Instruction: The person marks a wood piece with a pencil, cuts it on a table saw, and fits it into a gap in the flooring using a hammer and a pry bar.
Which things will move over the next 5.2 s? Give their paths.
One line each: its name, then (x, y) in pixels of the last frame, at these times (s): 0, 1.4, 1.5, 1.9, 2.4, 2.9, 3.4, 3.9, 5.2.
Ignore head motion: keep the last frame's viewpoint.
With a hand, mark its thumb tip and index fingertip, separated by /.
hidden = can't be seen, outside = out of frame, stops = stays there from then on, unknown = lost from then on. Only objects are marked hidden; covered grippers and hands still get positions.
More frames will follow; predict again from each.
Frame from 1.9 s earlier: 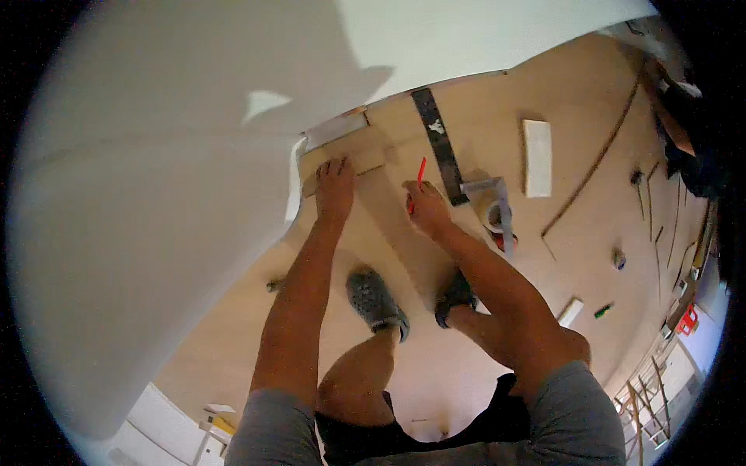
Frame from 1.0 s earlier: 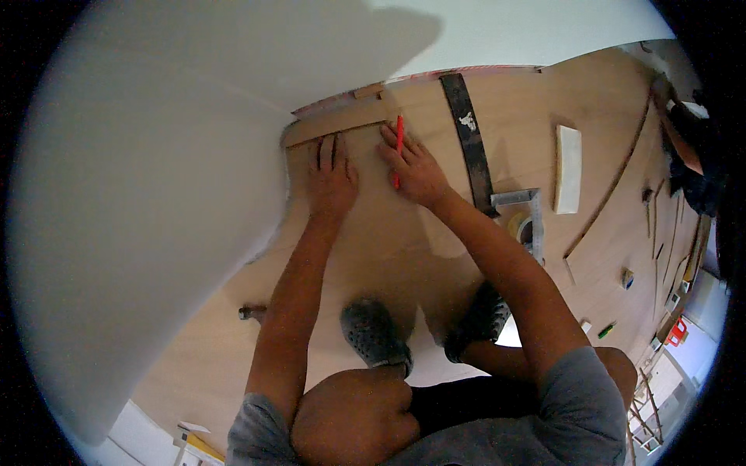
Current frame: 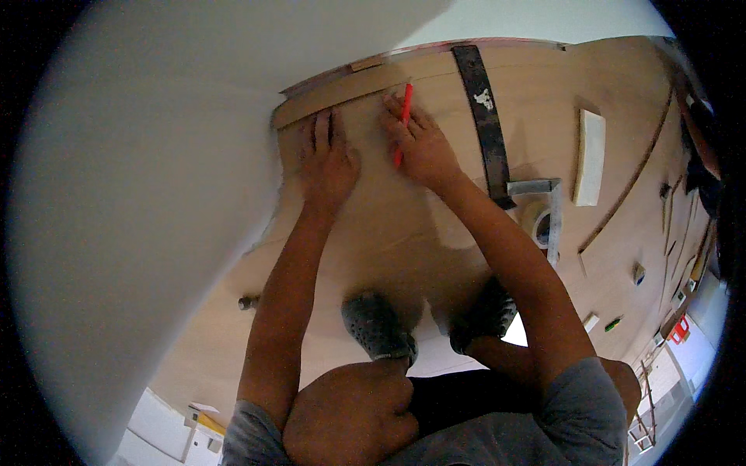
red pencil: (403, 123) (412, 104) (406, 109) (379, 115) (367, 112) (369, 113) (381, 115) (401, 105) (405, 103)
left hand: (348, 145)/(334, 112) (363, 141)/(348, 110) (362, 141)/(346, 110) (345, 148)/(330, 114) (342, 149)/(331, 113) (339, 147)/(329, 112) (347, 149)/(339, 113) (359, 143)/(342, 109) (365, 139)/(347, 107)
right hand: (399, 146)/(388, 120) (399, 128)/(388, 109) (397, 133)/(385, 114) (385, 143)/(373, 126) (375, 149)/(364, 130) (375, 141)/(363, 125) (383, 138)/(371, 119) (392, 126)/(381, 113) (396, 123)/(384, 106)

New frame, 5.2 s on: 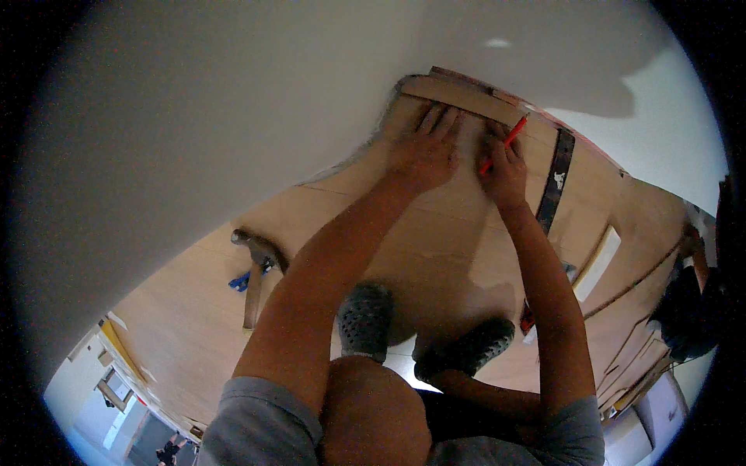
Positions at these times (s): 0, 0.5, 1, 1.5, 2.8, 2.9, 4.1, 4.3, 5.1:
red pencil: (504, 144) (504, 144) (504, 142) (471, 123) (453, 110) (452, 110) (442, 112) stops
right hand: (484, 154)/(488, 135) (482, 153)/(487, 132) (486, 153)/(487, 137) (459, 120)/(461, 102) (444, 98)/(447, 93) (444, 98)/(447, 93) (433, 101)/(437, 95) stops

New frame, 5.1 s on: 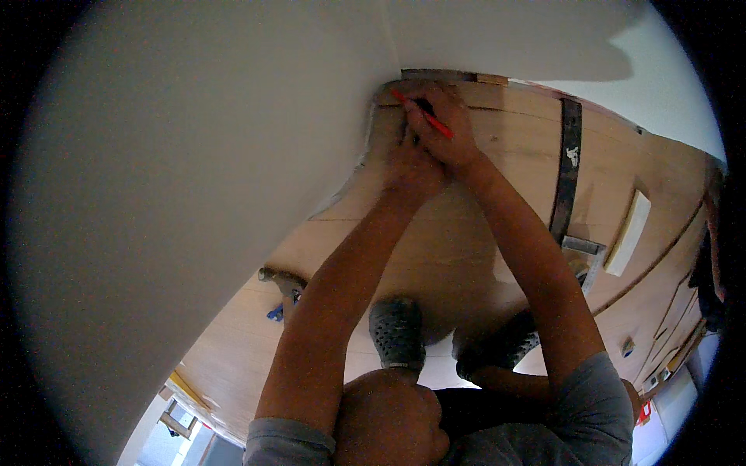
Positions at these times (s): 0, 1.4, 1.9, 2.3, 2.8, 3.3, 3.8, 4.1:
red pencil: (422, 113) (522, 93) (441, 92) (417, 77) (420, 75) (422, 88) (425, 82) (421, 80)
small wood offcut block: (492, 79) (512, 87) (449, 81) (398, 82) (395, 82) (403, 95) (399, 83) (400, 82)
right hand: (409, 108)/(411, 97) (496, 86)/(525, 92) (408, 109)/(442, 92) (394, 94)/(425, 90) (409, 90)/(431, 89) (413, 99)/(422, 81) (411, 90)/(426, 77) (413, 91)/(431, 80)

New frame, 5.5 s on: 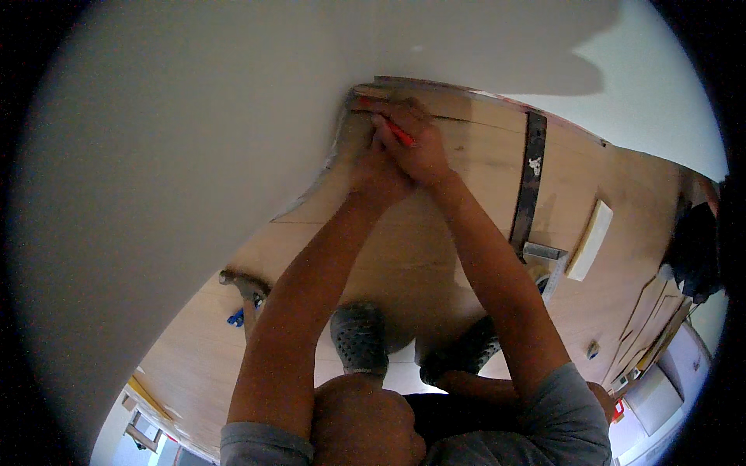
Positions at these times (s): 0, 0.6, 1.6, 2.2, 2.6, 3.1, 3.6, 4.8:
red pencil: (387, 122) (392, 127) (397, 125) (401, 114) (472, 138) (405, 116) (394, 117) (392, 121)
small wood offcut block: (372, 91) (372, 91) (372, 91) (384, 90) (446, 134) stops
right hand: (377, 125)/(374, 106) (385, 122)/(388, 114) (388, 123)/(390, 113) (395, 113)/(391, 98) (459, 128)/(459, 127) (389, 110)/(392, 100) (382, 110)/(387, 106) (380, 115)/(385, 109)

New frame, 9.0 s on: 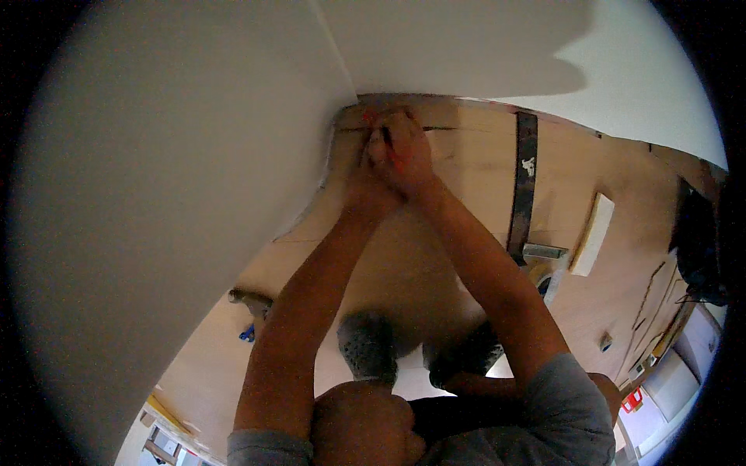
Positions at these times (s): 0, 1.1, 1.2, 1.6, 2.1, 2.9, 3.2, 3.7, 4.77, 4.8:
wood flooring piece with rounded corner: (396, 116) (528, 327) (574, 447) hidden hidden outside outside outside outside outside
red pencil: (382, 142) (517, 312) (557, 402) hidden outside outside outside hidden hidden hidden
left hand: (410, 175)/(401, 137) (394, 380)/(393, 352) (442, 439)/(445, 406) unknown
right hand: (375, 135)/(380, 125) (506, 329)/(526, 292) (531, 422)/(563, 376) unknown

